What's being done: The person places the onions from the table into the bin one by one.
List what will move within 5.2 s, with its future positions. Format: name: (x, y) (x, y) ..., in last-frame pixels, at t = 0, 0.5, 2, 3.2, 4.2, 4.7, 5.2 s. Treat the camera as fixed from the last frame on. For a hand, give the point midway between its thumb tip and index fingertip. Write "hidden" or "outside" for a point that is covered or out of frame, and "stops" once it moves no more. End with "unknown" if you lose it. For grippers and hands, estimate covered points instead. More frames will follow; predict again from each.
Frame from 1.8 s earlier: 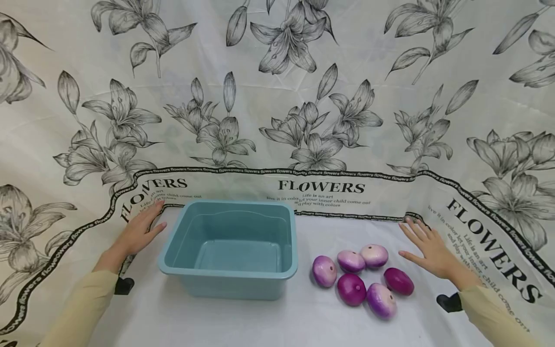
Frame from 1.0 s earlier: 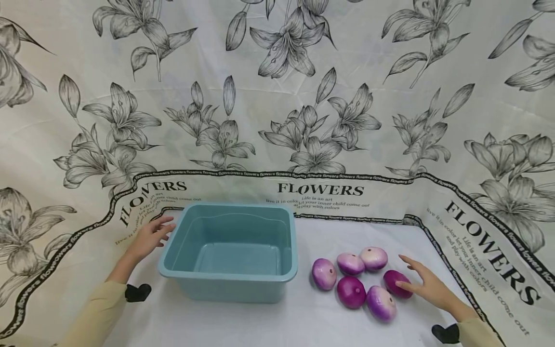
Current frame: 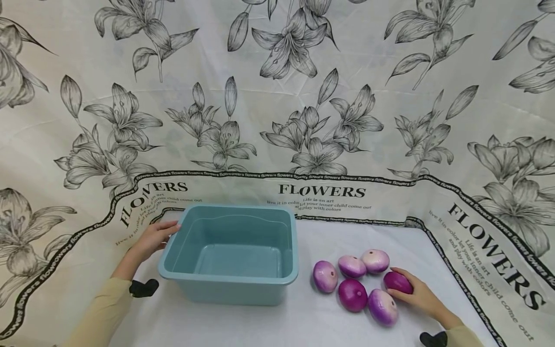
dark purple onion: (398, 283) (395, 281) (375, 256) (311, 233) (241, 226) (227, 229) (212, 239)
right hand: (397, 277) (393, 277) (371, 254) (309, 232) (241, 228) (230, 231) (218, 241)

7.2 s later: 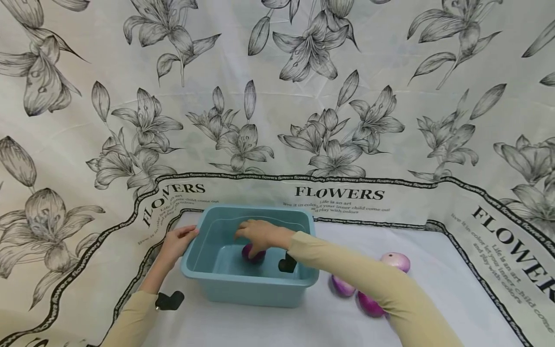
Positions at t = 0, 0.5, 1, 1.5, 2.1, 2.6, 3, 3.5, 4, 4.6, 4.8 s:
purple and white onion: (395, 262) (395, 262) (395, 262) (395, 262) (395, 262) (395, 262) (395, 262) (391, 264) (393, 263) (395, 250) (388, 243)
right hand: (251, 247) (267, 236) (300, 226) (341, 222) (387, 243) (397, 251) (396, 252) (392, 258) (394, 261) (393, 247) (386, 239)

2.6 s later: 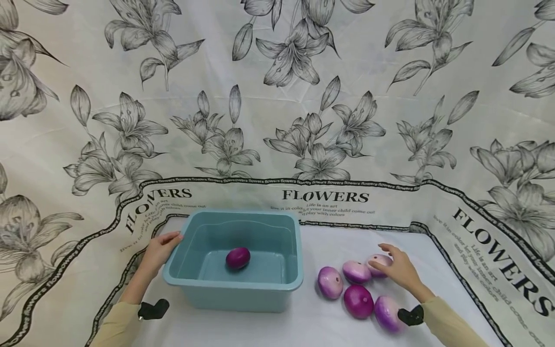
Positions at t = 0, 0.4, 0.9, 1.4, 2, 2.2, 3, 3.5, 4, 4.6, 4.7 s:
purple and white onion: (380, 265) (380, 265) (375, 265) (377, 264) (378, 251) (370, 244) (304, 216) (257, 225) (231, 237) (218, 246) (216, 249)
right hand: (381, 252) (380, 253) (377, 260) (379, 262) (377, 248) (369, 241) (304, 216) (260, 228) (236, 241) (225, 250) (224, 253)

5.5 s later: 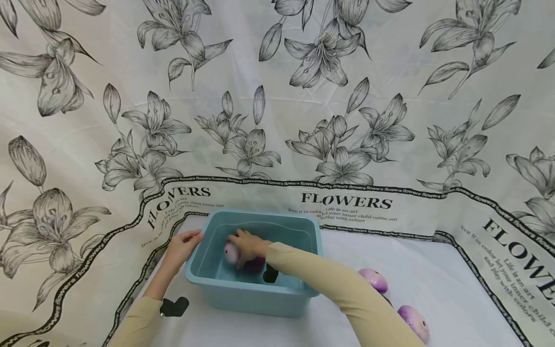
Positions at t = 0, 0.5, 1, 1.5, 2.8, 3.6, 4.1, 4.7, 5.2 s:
purple and white onion: (415, 323) (415, 323) (415, 323) (415, 323) (415, 323) (414, 324) (410, 324) (418, 311) (404, 283)
right hand: (241, 254) (244, 245) (268, 229) (320, 230) (413, 298) (409, 317) (403, 316) (413, 304) (397, 276)

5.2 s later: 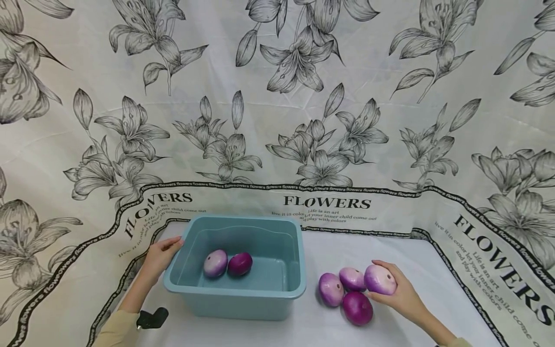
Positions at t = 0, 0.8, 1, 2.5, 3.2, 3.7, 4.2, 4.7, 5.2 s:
purple and white onion: (380, 280) (331, 233) (311, 219) (227, 246) stops
right hand: (376, 274) (329, 231) (309, 219) (232, 249) (240, 236) (276, 222) (324, 233) (352, 257) (355, 269)

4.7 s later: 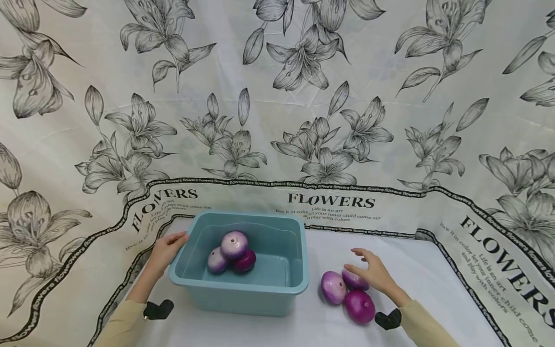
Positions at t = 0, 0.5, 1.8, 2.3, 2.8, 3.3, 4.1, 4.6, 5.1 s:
purple and white onion: (355, 278) (354, 275) (352, 256) (338, 226) (307, 206) (272, 211) (217, 230) (206, 239) (205, 245)
right hand: (356, 256) (358, 268) (354, 252) (339, 224) (310, 205) (276, 210) (224, 230) (214, 241) (214, 246)

